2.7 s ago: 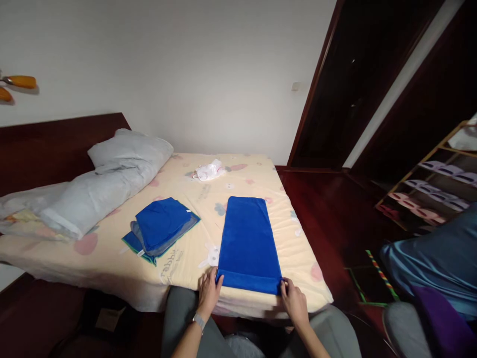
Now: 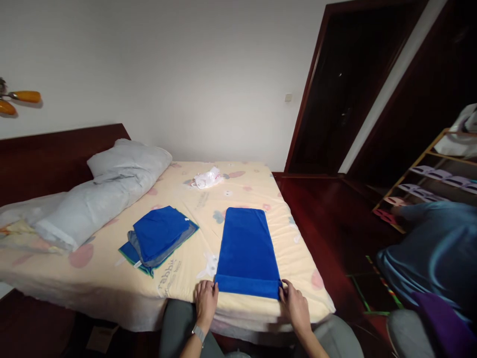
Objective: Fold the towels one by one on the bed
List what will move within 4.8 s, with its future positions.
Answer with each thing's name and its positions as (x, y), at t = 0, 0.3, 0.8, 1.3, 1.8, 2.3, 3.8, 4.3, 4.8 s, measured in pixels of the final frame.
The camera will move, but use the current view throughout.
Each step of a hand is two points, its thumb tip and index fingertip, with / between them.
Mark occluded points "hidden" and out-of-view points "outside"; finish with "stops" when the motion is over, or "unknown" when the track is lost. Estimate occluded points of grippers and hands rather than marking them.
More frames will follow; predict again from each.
blue towel: (247, 253) (247, 252) (248, 251) (247, 252) (248, 258) (247, 257) (248, 262) stops
left hand: (213, 284)/(213, 287) (232, 295)/(237, 281) (218, 290)/(227, 275) (214, 287)/(223, 278) (216, 288)/(217, 282) (217, 282)/(218, 276) (219, 292)/(217, 286) (214, 288)/(216, 276) (213, 289)/(218, 281)
right hand: (282, 288)/(282, 282) (269, 300)/(267, 284) (283, 296)/(272, 280) unknown

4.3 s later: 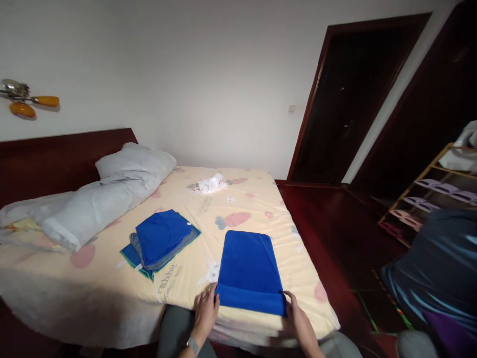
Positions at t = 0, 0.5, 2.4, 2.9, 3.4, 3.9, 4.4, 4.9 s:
blue towel: (250, 271) (250, 272) (250, 280) stops
left hand: (214, 295)/(217, 283) (213, 296)/(219, 288) (216, 296)/(216, 292) (214, 296)/(217, 292) (217, 308)/(226, 294) (220, 295)/(218, 287) (216, 290)/(219, 282) (216, 300)/(225, 285)

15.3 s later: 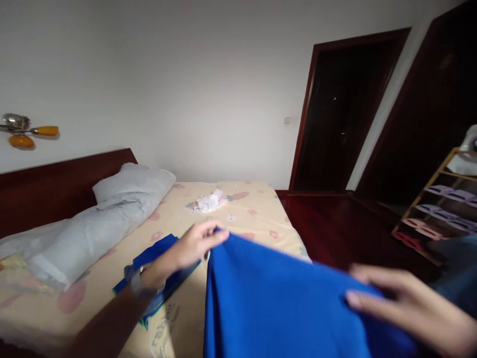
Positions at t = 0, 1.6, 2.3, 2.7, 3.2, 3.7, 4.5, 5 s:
blue towel: (287, 303) (251, 289) (250, 285) stops
left hand: (231, 233)/(227, 243) (219, 352)/(228, 346) (222, 328)/(222, 340) (223, 327)/(220, 339) (227, 316)/(226, 327) (225, 322)/(221, 332) (223, 336)/(220, 345) (223, 331)/(222, 340)
right hand: (326, 256)/(333, 265) outside/(288, 355) (286, 342)/outside (284, 342)/(297, 357) (282, 344)/(294, 356) (289, 334)/(296, 350) (287, 336)/(289, 348) (292, 341)/(292, 347)

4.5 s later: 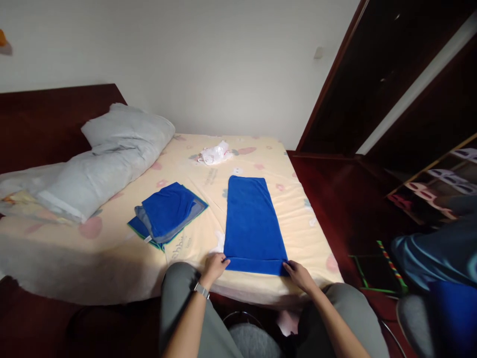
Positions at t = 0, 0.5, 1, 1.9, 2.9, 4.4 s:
left hand: (228, 260)/(226, 266) (228, 257)/(227, 263) (225, 261)/(224, 265) (237, 277)/(241, 267) (226, 275)/(236, 265) (225, 260)/(226, 256)
right hand: (283, 262)/(283, 269) (287, 265)/(285, 268) (286, 268)/(286, 275) (293, 273)/(290, 269) (291, 282)/(276, 271) (287, 266)/(285, 266)

